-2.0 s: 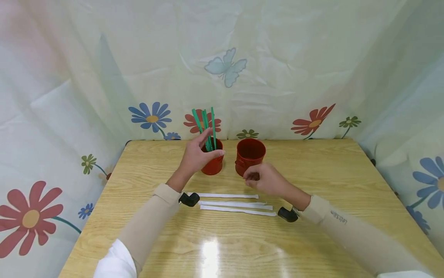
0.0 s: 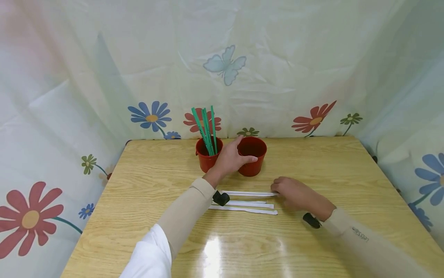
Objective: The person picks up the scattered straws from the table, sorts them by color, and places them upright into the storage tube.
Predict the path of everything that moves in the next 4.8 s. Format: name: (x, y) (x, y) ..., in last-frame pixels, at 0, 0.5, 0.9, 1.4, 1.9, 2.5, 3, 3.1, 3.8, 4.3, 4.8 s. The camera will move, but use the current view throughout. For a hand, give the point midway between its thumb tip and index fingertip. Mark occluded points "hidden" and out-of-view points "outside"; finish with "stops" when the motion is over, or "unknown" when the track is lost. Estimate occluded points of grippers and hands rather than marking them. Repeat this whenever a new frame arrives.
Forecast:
white paper-wrapped straw: (248, 194) (261, 180) (263, 162) (263, 142) (263, 121) (257, 113) (253, 117) (252, 123) (255, 136) stops
right hand: (288, 195) (293, 189) (286, 183) (276, 170) (269, 150) (261, 141) (261, 142) (261, 142) (266, 160) (259, 203) (262, 205)

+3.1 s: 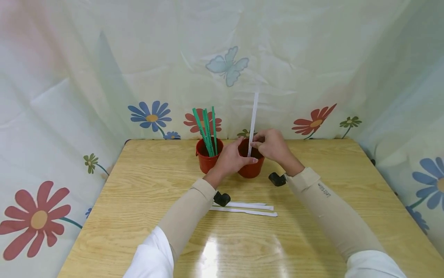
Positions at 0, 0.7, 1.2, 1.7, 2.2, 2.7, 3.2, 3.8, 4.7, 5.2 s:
white paper-wrapped straw: (253, 124) (255, 137) stops
white paper-wrapped straw: (234, 203) (234, 203) (234, 203) (235, 205) (242, 202) (257, 196) (274, 147) (279, 119) (267, 122) (259, 137)
right hand: (262, 143) (266, 161) (259, 204) (262, 207) (272, 204) (289, 195) (280, 173) (277, 145) (270, 141) (276, 144)

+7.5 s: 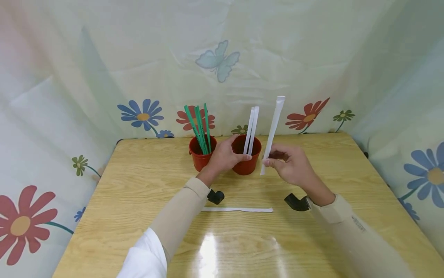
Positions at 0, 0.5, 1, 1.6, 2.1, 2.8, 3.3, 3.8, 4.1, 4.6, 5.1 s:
white paper-wrapped straw: (272, 135) (274, 113) (267, 117) (264, 124) (252, 133) stops
white paper-wrapped straw: (237, 209) (237, 209) (237, 209) (237, 209) (237, 209) (237, 209) (234, 214) (237, 218) (241, 215) (247, 203) hidden
right hand: (273, 160) (271, 134) (268, 136) (266, 140) (269, 145) (254, 209) (260, 214) (267, 217) (274, 214) (276, 202) unknown

